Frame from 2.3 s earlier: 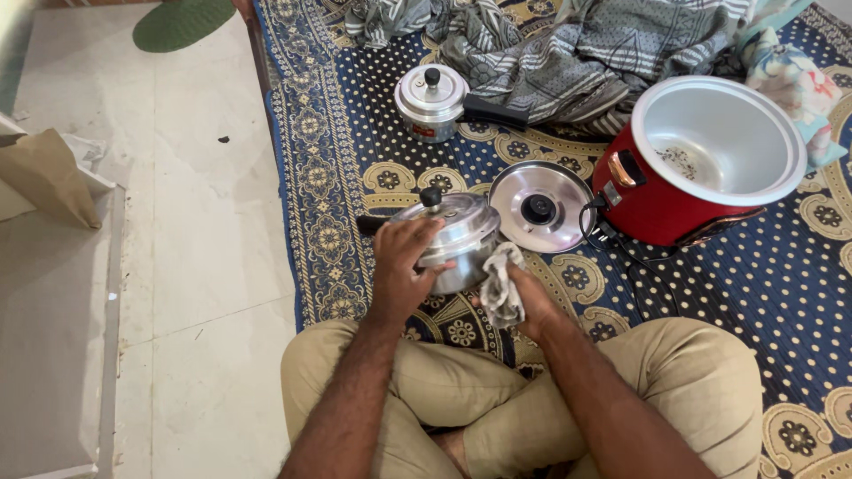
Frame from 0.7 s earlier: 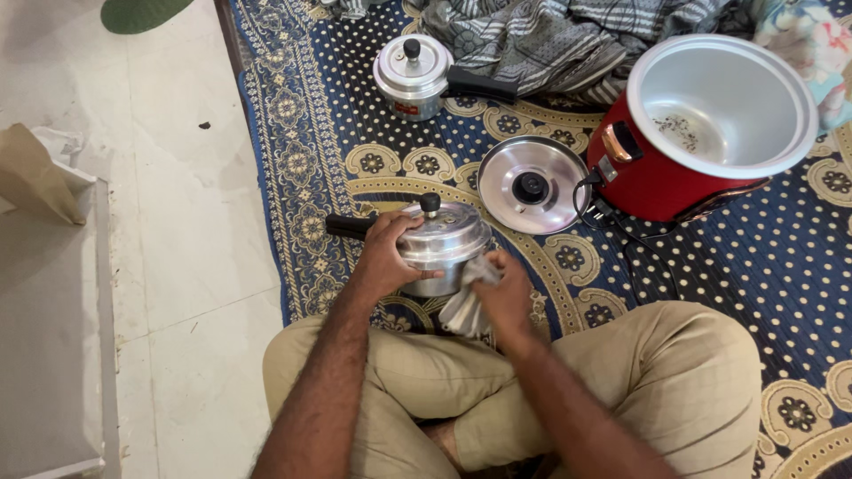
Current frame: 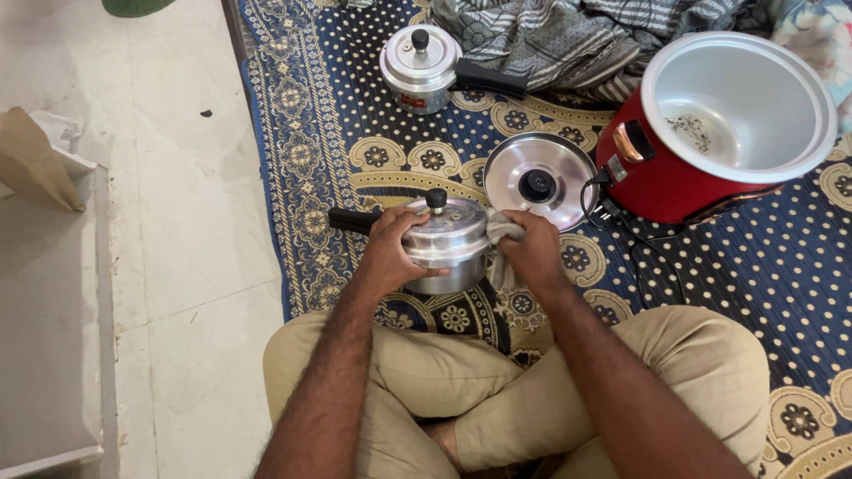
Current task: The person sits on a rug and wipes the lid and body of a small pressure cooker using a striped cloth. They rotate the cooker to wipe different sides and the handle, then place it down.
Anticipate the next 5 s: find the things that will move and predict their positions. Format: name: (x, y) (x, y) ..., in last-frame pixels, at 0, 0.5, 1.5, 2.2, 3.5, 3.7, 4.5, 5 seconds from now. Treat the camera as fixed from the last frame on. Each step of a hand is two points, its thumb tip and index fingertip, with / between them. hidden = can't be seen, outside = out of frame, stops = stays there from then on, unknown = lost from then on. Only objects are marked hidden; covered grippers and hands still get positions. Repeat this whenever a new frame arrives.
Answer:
small striped wiping cloth: (502, 245) (484, 256) (463, 259) (469, 252) (470, 255) (457, 269) (458, 259) (462, 259)
left hand: (447, 278)/(425, 215) (446, 280)/(426, 217) (445, 281)/(427, 219) (446, 284)/(434, 225) (443, 295)/(437, 231) (443, 287)/(435, 221) (447, 288)/(432, 221) (436, 292)/(430, 224)
right hand: (498, 241)/(493, 218) (484, 267)/(478, 242) (474, 267)/(454, 239) (476, 265)/(464, 231) (469, 266)/(464, 231) (452, 294)/(451, 243) (454, 277)/(457, 244) (456, 270)/(455, 242)

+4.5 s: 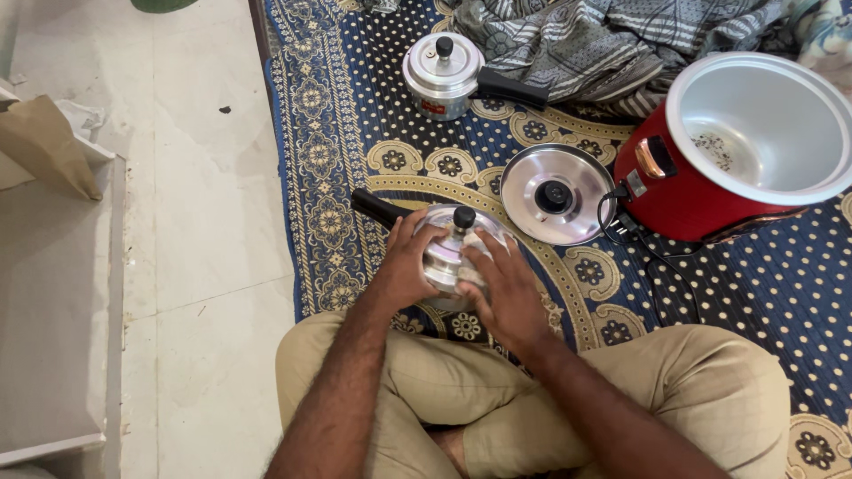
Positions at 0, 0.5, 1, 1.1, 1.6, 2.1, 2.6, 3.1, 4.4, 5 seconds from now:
small striped wiping cloth: (473, 267) (476, 267) (479, 273) (482, 273) (491, 264) (471, 271) (479, 252) (480, 264) (487, 269) (475, 247)
left hand: (459, 295)/(447, 228) (448, 299)/(445, 232) (437, 302)/(447, 232) (440, 299)/(450, 228) (430, 281)/(440, 221) (402, 268)/(433, 226) (418, 258)/(436, 225) (435, 263)/(439, 232) (458, 283)/(450, 243) (456, 289)/(454, 252)
right hand: (467, 285)/(471, 252) (470, 278)/(470, 251) (467, 289)/(476, 255) (471, 280)/(479, 252) (486, 254)/(489, 235) (465, 284)/(466, 253) (474, 253)/(480, 224) (470, 268)/(478, 239) (491, 280)/(493, 255) (481, 256)/(474, 235)

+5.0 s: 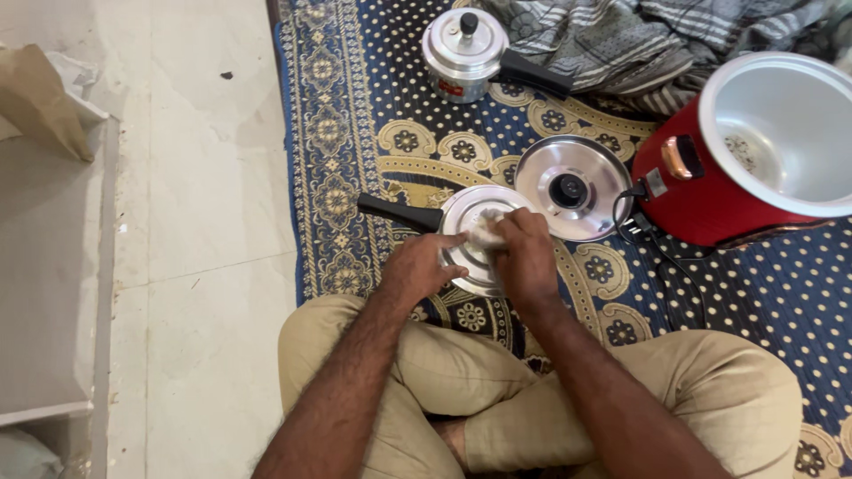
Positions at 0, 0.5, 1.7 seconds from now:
small silver pressure cooker with black handle: (486, 239) (487, 239) (480, 191)
small striped wiping cloth: (489, 236) (510, 261) (510, 203)
left hand: (467, 277)/(465, 239) (419, 238)/(425, 196) (484, 291)/(453, 260)
right hand: (494, 245)/(489, 222) (514, 279)/(515, 251) (512, 226)/(516, 190)

